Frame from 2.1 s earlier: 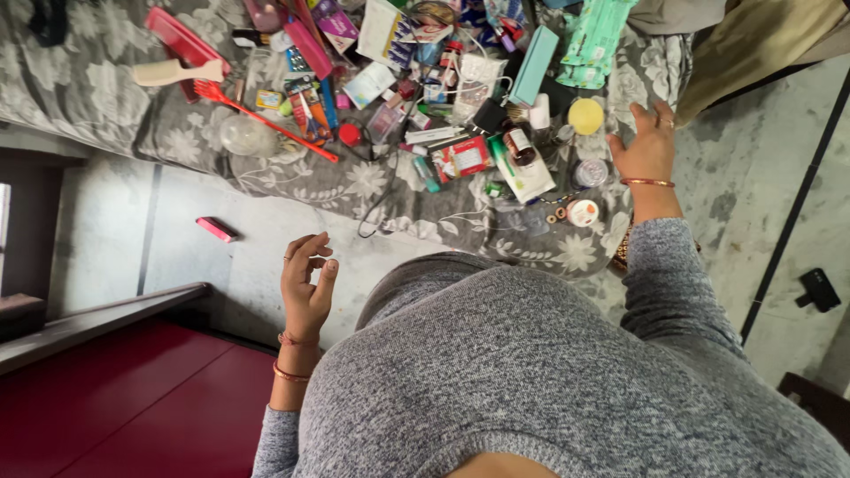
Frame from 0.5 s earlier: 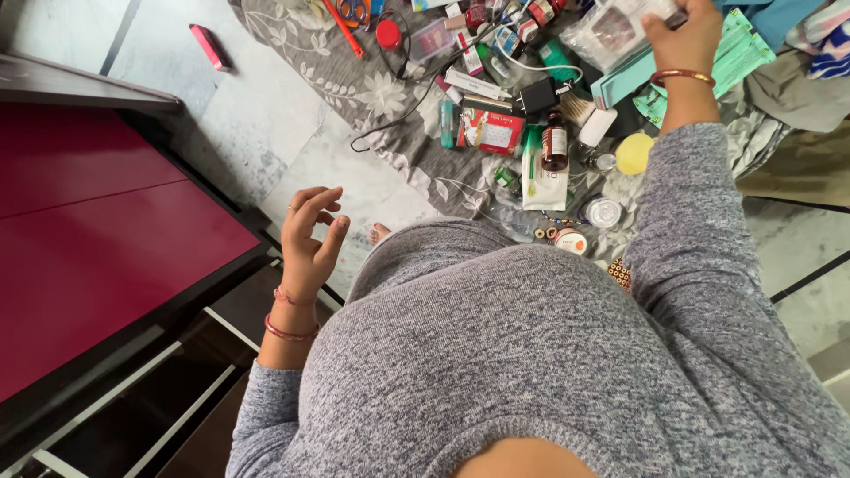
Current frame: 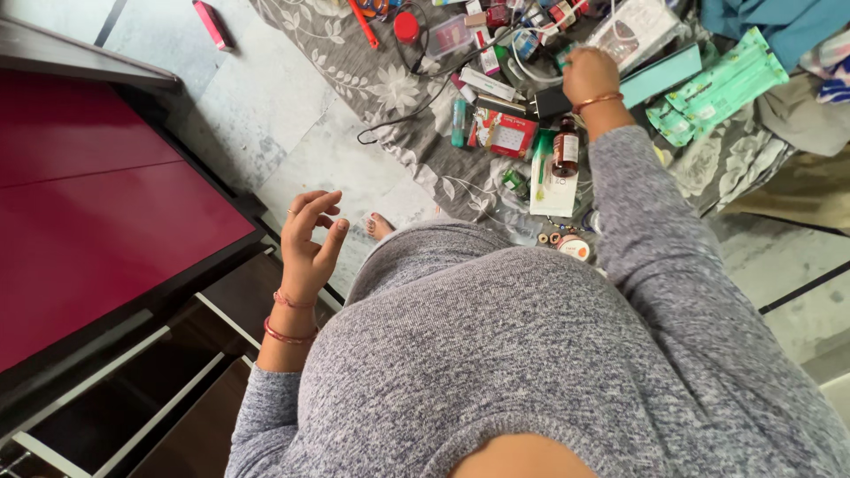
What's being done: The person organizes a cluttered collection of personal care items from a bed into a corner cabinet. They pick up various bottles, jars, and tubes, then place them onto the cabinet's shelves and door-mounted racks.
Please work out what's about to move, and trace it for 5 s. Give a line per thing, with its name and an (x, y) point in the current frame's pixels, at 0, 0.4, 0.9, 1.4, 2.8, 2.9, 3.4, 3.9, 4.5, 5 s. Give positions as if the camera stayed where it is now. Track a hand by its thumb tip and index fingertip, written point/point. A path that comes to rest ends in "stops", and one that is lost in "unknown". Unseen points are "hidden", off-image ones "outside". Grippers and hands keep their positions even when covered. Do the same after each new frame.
teal spray bottle: (563, 60) (559, 59) (459, 139) (351, 123) (393, 216) (378, 214) (295, 219) (184, 191) (98, 195) (117, 172)
brown bottle with blue label and white cap: (526, 44) (526, 44) (526, 44) (529, 47) (407, 153) (388, 157) (292, 166) (186, 140) (99, 148) (127, 121)
left hand: (349, 218)/(341, 194) (338, 224)/(327, 200) (451, 155)/(464, 132) (379, 138)/(359, 101) (419, 237)/(429, 195) (408, 238)/(412, 198) (332, 225)/(322, 196) (225, 200)/(213, 167) (135, 204)/(127, 171) (156, 185)/(151, 149)
right hand: (569, 65)/(575, 60) (558, 78)/(574, 48) (470, 194)/(457, 194) (532, 69)/(543, 37) (440, 180)/(425, 132) (420, 185)/(404, 141) (419, 194)/(417, 168) (431, 179)/(438, 159) (357, 139)/(366, 123) (409, 157)/(421, 142)

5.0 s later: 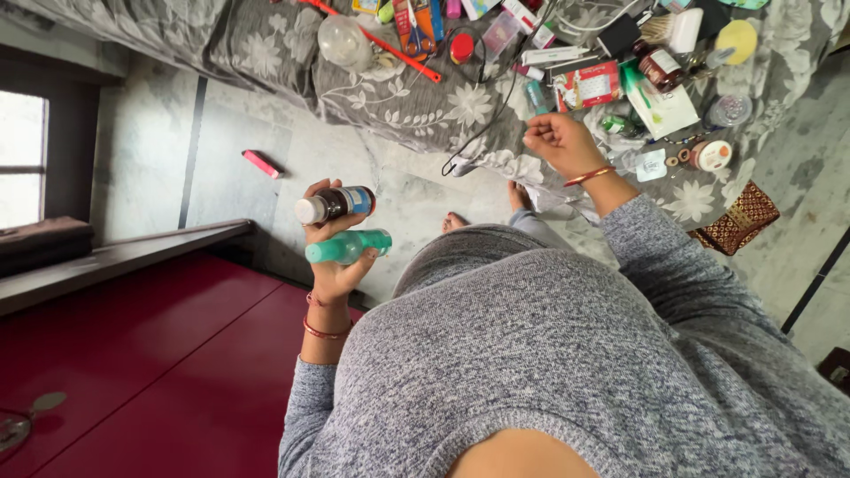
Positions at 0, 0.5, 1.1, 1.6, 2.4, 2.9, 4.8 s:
teal spray bottle: (348, 247) (361, 206) (366, 192) (380, 171) (372, 182) (370, 293) outside
brown bottle with blue label and white cap: (337, 203) (342, 172) (335, 181) (346, 163) (340, 177) (335, 272) outside
small clear bottle with pink cap: (453, 8) (453, 8) (450, 13) outside outside outside hidden
left hand: (376, 247)/(363, 217) (388, 217)/(372, 178) (393, 190)/(365, 181) (406, 177)/(377, 166) (399, 188)/(370, 179) (395, 275)/(362, 261) outside
right hand: (528, 142)/(530, 126) (507, 25)/(508, 8) (448, 0)/outside outside outside outside unknown

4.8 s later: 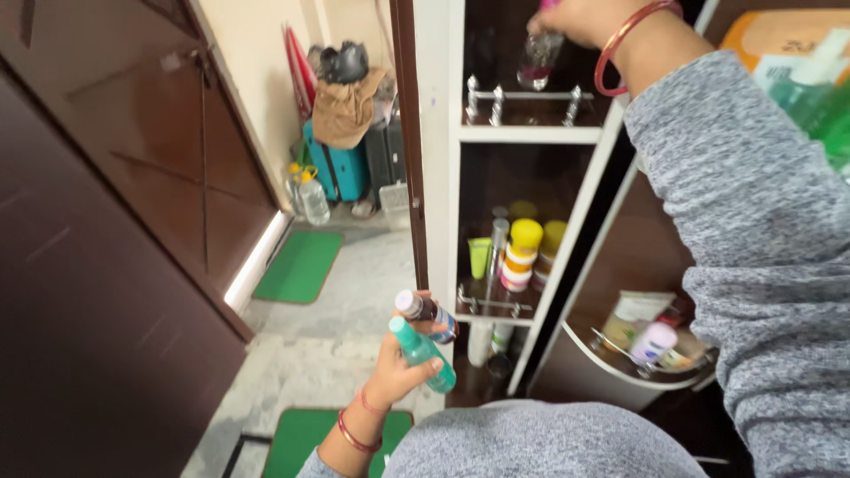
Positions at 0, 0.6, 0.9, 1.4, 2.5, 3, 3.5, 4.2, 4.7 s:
teal spray bottle: (422, 355) (430, 268) (443, 228) (415, 186) outside outside outside (520, 26) (516, 20)
brown bottle with blue label and white cap: (428, 316) (462, 255) (489, 230) (486, 216) (460, 258) (462, 260) (461, 264) (465, 268) (467, 255)
small clear bottle with pink cap: hidden (533, 47) (444, 42) (444, 42) (562, 51) (527, 52) (541, 58) (549, 58) (537, 72)
left hand: (441, 364)/(443, 330) (459, 288)/(471, 275) (487, 258)/(500, 246) (482, 249)/(503, 242) (460, 274)/(476, 272) (462, 278)/(477, 277) (460, 283)/(476, 282) (463, 287)/(479, 285) (462, 275)/(474, 274)

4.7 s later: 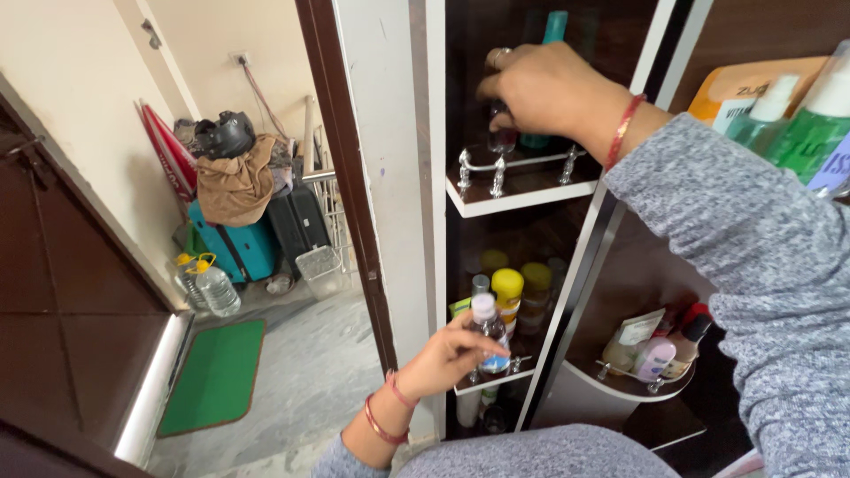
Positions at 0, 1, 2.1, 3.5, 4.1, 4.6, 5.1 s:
brown bottle with blue label and white cap: (490, 333) (571, 174) (486, 107) hidden hidden hidden hidden
small clear bottle with pink cap: (502, 129) (512, 105) (512, 105) hidden hidden hidden hidden
left hand: (488, 356)/(506, 353) (528, 282)/(534, 248) (505, 381)/(510, 358) unknown
right hand: (502, 120)/(495, 94) (594, 141)/(575, 106) (655, 302)/(681, 277) unknown

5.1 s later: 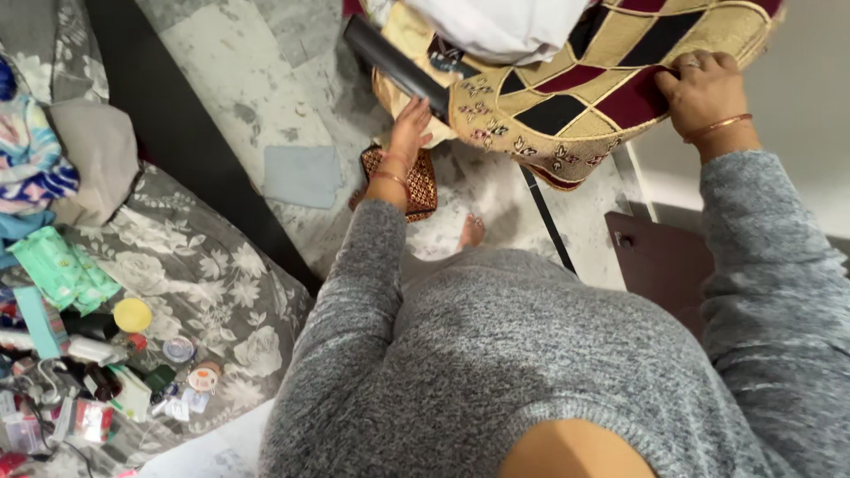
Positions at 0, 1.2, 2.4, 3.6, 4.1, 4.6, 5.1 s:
chair with checkered cover: (558, 86) hidden hidden hidden hidden (586, 46) (586, 46)
left hand: (421, 100)/(416, 97) outside outside outside outside outside outside
right hand: (674, 91)/(669, 83) outside outside outside outside outside outside

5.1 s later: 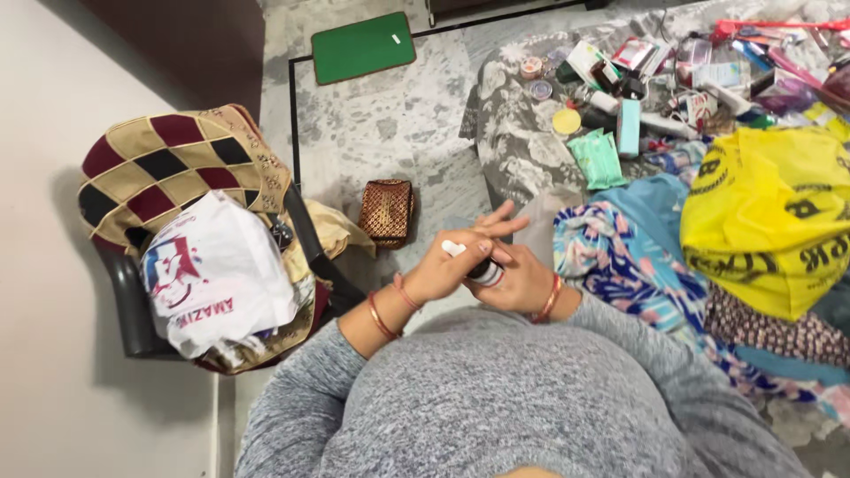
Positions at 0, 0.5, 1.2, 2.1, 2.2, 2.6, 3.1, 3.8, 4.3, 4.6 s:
dark dropper bottle with white top: (477, 266) (423, 78) outside outside outside outside outside outside outside outside
small clear bottle with red label: hidden outside (574, 97) outside outside outside outside outside outside outside
left hand: (487, 244)/(506, 263) (430, 77)/(448, 76) outside outside outside outside outside outside outside outside
right hand: (470, 283)/(462, 244) (427, 142)/(408, 113) (576, 94)/(597, 90) outside outside outside outside outside outside outside

